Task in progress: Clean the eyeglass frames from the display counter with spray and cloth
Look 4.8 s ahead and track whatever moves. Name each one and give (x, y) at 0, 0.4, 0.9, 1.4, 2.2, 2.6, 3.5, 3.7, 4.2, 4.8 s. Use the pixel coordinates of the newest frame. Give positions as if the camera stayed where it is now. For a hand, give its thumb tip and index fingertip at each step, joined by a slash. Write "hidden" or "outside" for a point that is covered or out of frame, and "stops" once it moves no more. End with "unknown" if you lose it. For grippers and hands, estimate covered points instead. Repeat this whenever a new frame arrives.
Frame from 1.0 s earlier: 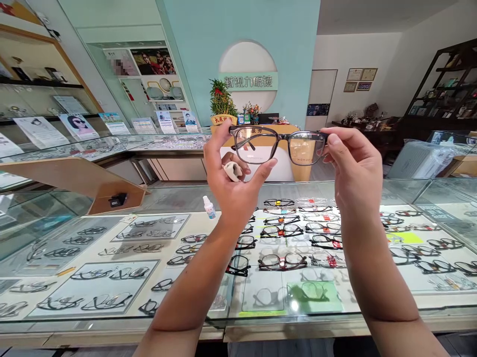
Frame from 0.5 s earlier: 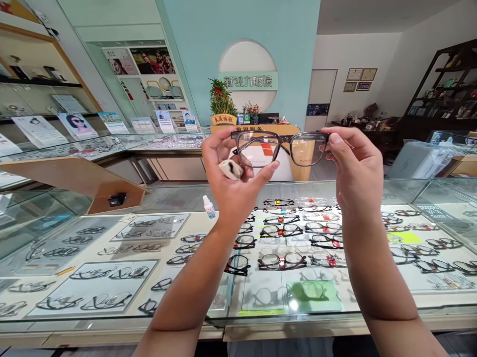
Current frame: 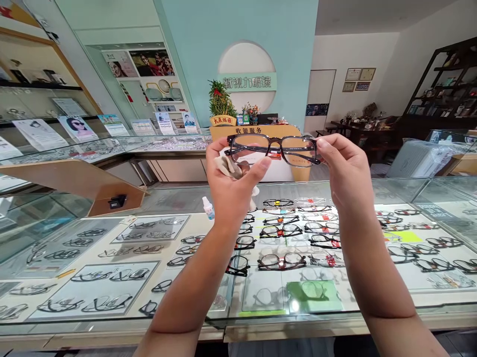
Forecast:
black-framed eyeglasses: (274, 149) (272, 151) (269, 141) (285, 153) (294, 140) (279, 182) (278, 242) (278, 243) stops
beige cleaning cloth: (230, 166) (227, 170) (242, 190) (255, 198) (260, 201) (257, 204) (252, 207) (253, 219) (255, 225) (258, 227)
left hand: (270, 161)/(232, 144) (277, 163)/(228, 143) (251, 142)/(245, 144) (263, 146)/(278, 167) (268, 146)/(282, 173) unknown
right hand: (317, 141)/(314, 149) (310, 145)/(305, 153) (318, 147)/(311, 138) (279, 179)/(278, 171) (290, 174)/(293, 169) (285, 202)/(285, 199) (284, 247)/(285, 249) (285, 244)/(287, 251) (285, 231)/(285, 236) (283, 230)/(282, 231)

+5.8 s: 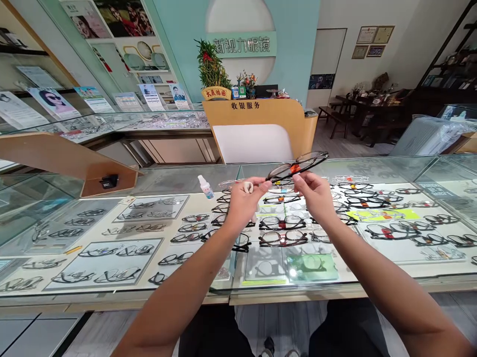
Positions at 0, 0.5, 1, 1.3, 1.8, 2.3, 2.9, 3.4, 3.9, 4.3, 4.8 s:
dark-framed eyeglasses with red tag: (296, 168) (285, 178) (279, 185) (277, 180) (284, 183) (282, 181) (269, 168) (281, 181) (288, 181) (288, 182) (291, 179)
beige cleaning cloth: (247, 186) (253, 189) (258, 194) (255, 192) (263, 198) (259, 196) (252, 190) (262, 197) (235, 199) stops
left hand: (272, 182)/(267, 184) (274, 185)/(272, 186) (284, 201)/(277, 186) (281, 195)/(276, 181) (286, 200)/(284, 189) (284, 196)/(280, 186) (276, 186)/(271, 179) (286, 201)/(272, 186) (240, 187)/(241, 184) (224, 181)/(206, 170) (224, 182)/(207, 174)
right hand: (292, 176)/(293, 185) (289, 182)/(296, 193) (283, 189)/(290, 199) (289, 181)/(290, 190) (291, 180)/(311, 158) (300, 184)/(304, 158) (297, 191)/(289, 174) (280, 189)/(276, 190) (287, 183)/(283, 183) (288, 183)/(284, 184) (290, 180)/(288, 185)

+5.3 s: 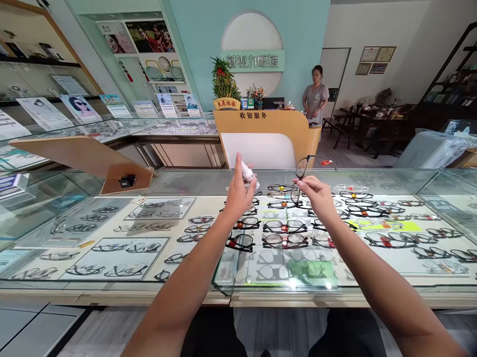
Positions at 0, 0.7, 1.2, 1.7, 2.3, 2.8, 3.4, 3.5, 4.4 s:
dark-framed eyeglasses with red tag: (300, 179) (288, 186) (279, 196) (290, 185) (291, 184) (291, 184) (291, 185) (290, 186) (293, 183)
beige cleaning cloth: (242, 203) (242, 203) (242, 203) (242, 203) (242, 203) (242, 203) (243, 203) (243, 204) (252, 185)
small white spray bottle: (248, 176) (257, 189) (258, 192) (274, 197) (215, 181) (215, 188) stops
left hand: (256, 179)/(241, 154) (251, 170)/(262, 192) (270, 184)/(267, 193) (282, 197)/(274, 200) (222, 184)/(217, 180) (224, 190)/(213, 183) (242, 192)/(249, 192) (243, 195)/(249, 194) (250, 173)/(247, 169)
right hand: (297, 183)/(294, 186) (290, 189)/(284, 193) (281, 200)/(275, 204) (292, 187)/(284, 188) (294, 186)/(287, 189) stops

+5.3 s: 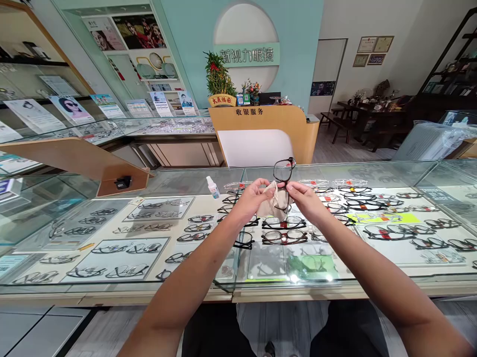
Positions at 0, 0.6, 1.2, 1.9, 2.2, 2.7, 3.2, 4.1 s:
dark-framed eyeglasses with red tag: (283, 184) (285, 183) (283, 184) (283, 183) (284, 183) (295, 133) (301, 113) (297, 119)
beige cleaning cloth: (274, 200) (279, 202) (276, 205) (283, 205) (284, 206) (309, 169) (301, 139) (294, 133)
left hand: (278, 189)/(269, 187) (287, 198)/(284, 199) (289, 201)/(287, 188) (293, 205)/(288, 199) (293, 205)/(289, 197) (298, 142)/(293, 148) (314, 138)/(303, 127) (294, 125)/(297, 136)
right hand: (286, 186)/(278, 188) (290, 184)/(283, 186) (287, 186)/(282, 188) (289, 184)/(280, 185) (291, 184)/(280, 184) (301, 139)/(282, 143) (309, 115)/(293, 118) (302, 120)/(283, 126)

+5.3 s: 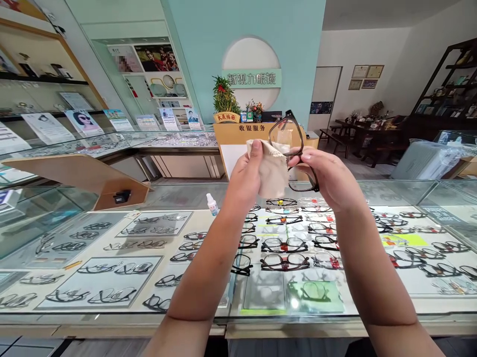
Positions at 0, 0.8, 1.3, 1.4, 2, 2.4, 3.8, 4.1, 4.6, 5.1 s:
dark-framed eyeglasses with red tag: (294, 156) (295, 176) (293, 178) (292, 178) (294, 174) (298, 176) (298, 177) (295, 176) (297, 176) (304, 175)
beige cleaning cloth: (270, 170) (264, 173) (267, 178) (269, 178) (277, 171) (272, 175) (275, 175) (278, 172) stops
left hand: (260, 139)/(273, 148) (275, 150)/(266, 155) (281, 162)/(271, 158) (283, 162)/(273, 158) (294, 163)/(286, 159) (285, 171)/(281, 165) (288, 175)/(281, 162) (292, 153)/(283, 155) (297, 172)/(285, 157) (291, 171)/(286, 162)
right hand: (301, 155)/(292, 165) (295, 170)/(287, 183) (291, 175)/(286, 187) (290, 179)/(285, 189) (295, 175)/(290, 182) (297, 173)/(297, 184) (296, 171)/(292, 184) (291, 173)/(290, 184) (295, 174)/(293, 184) (300, 169)/(298, 182)

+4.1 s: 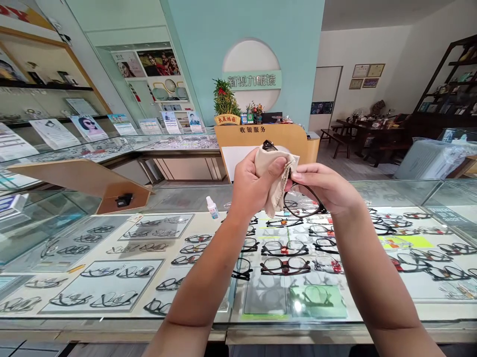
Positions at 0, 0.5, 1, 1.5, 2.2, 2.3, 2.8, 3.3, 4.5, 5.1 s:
dark-framed eyeglasses with red tag: (291, 180) (294, 181) (301, 179) (297, 172) (301, 172) (302, 172) (300, 178) (275, 142) (278, 140) (281, 145)
beige cleaning cloth: (274, 177) (275, 177) (276, 179) (261, 173) (256, 162) (256, 164) (255, 172) (219, 161) (224, 165) (226, 169)
left hand: (288, 157)/(280, 158) (293, 176)/(282, 161) (287, 176)/(283, 165) (254, 143)/(261, 153) (292, 191)/(279, 129) (293, 190)/(278, 130) (292, 194)/(282, 142) (267, 162)/(222, 113) (263, 158)/(235, 125) (272, 163)/(234, 122)
right hand: (287, 177)/(287, 189) (291, 178)/(290, 189) (296, 173)/(295, 186) (297, 169)/(294, 185) (303, 166)/(300, 182) (301, 167)/(298, 185) (300, 172)/(297, 193) (309, 165)/(321, 120) (310, 162)/(317, 130) (303, 165)/(306, 138)

